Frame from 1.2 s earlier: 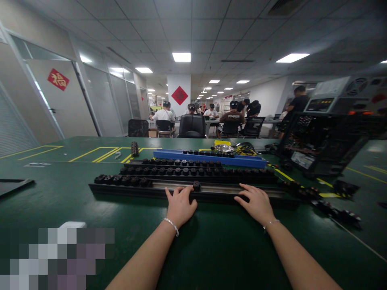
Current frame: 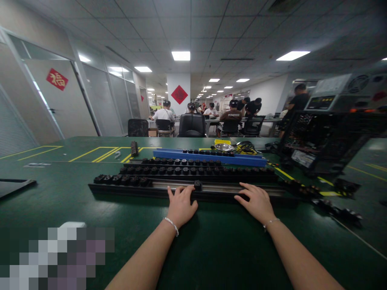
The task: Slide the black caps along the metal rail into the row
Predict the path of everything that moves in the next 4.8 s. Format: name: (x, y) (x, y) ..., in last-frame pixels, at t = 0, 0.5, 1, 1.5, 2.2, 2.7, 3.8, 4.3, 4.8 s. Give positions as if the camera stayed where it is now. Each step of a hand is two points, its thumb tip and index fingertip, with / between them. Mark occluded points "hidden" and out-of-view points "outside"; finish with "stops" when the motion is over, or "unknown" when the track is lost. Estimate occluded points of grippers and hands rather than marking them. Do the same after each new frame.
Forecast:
black cap: (198, 185) (199, 185) (199, 186) (200, 186) (202, 185) (202, 186) (204, 186) (206, 186) (208, 186)
right hand: (235, 196)/(237, 196) (235, 196)/(238, 196) (235, 196)/(234, 193) (213, 200)/(208, 189) (214, 203)/(206, 190) (215, 202)/(206, 190) (217, 201)/(209, 190) stops

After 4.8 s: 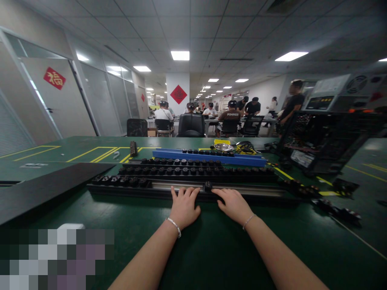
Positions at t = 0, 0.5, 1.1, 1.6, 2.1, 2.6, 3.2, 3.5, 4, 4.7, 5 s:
black cap: (208, 186) (209, 187) (211, 186) (213, 186) (215, 187) (217, 188) (219, 187) (221, 188) (223, 187) (227, 188) (227, 187)
right hand: (220, 200)/(212, 191) (221, 200)/(213, 192) (222, 199)/(214, 191) (224, 199)/(217, 192) (225, 198)/(218, 192) (226, 198)/(220, 194) (227, 198)/(222, 195) (226, 196)/(224, 195) (221, 189)/(222, 183) (224, 188)/(224, 183) (225, 188)/(225, 183)

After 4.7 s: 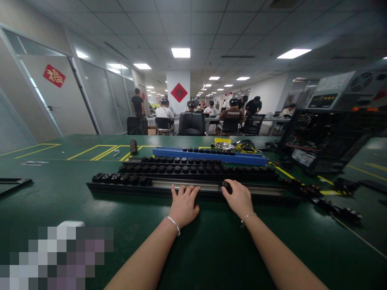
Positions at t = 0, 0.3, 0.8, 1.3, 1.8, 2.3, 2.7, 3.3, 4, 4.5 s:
black cap: (227, 186) (228, 186) (229, 186) (229, 186) (230, 186) (231, 186) (233, 186) (234, 186) stops
right hand: (224, 187)/(224, 182) (225, 187)/(225, 182) (226, 186)/(226, 182) (225, 186)/(226, 183) (226, 186)/(227, 183) (228, 186)/(229, 184) (229, 187)/(230, 183) (231, 187)/(231, 182) (233, 188)/(235, 185) (233, 188)/(237, 188)

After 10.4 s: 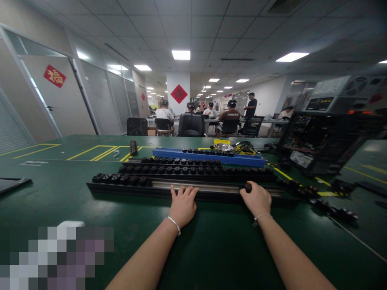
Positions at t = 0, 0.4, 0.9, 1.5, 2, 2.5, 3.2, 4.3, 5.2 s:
black cap: (248, 187) (248, 187) (248, 188) (248, 188) (247, 188) (249, 187) (252, 189) (257, 189) (259, 189)
left hand: (194, 201)/(200, 190) (194, 196)/(199, 191) (192, 195)/(198, 192) (189, 196)/(196, 192) stops
right hand: (245, 189)/(247, 183) (245, 190)/(246, 184) (245, 190)/(246, 184) (245, 190)/(246, 183) (244, 189)/(245, 183) (246, 189)/(247, 183) (249, 190)/(251, 183) (252, 190)/(255, 187) (254, 190)/(257, 186)

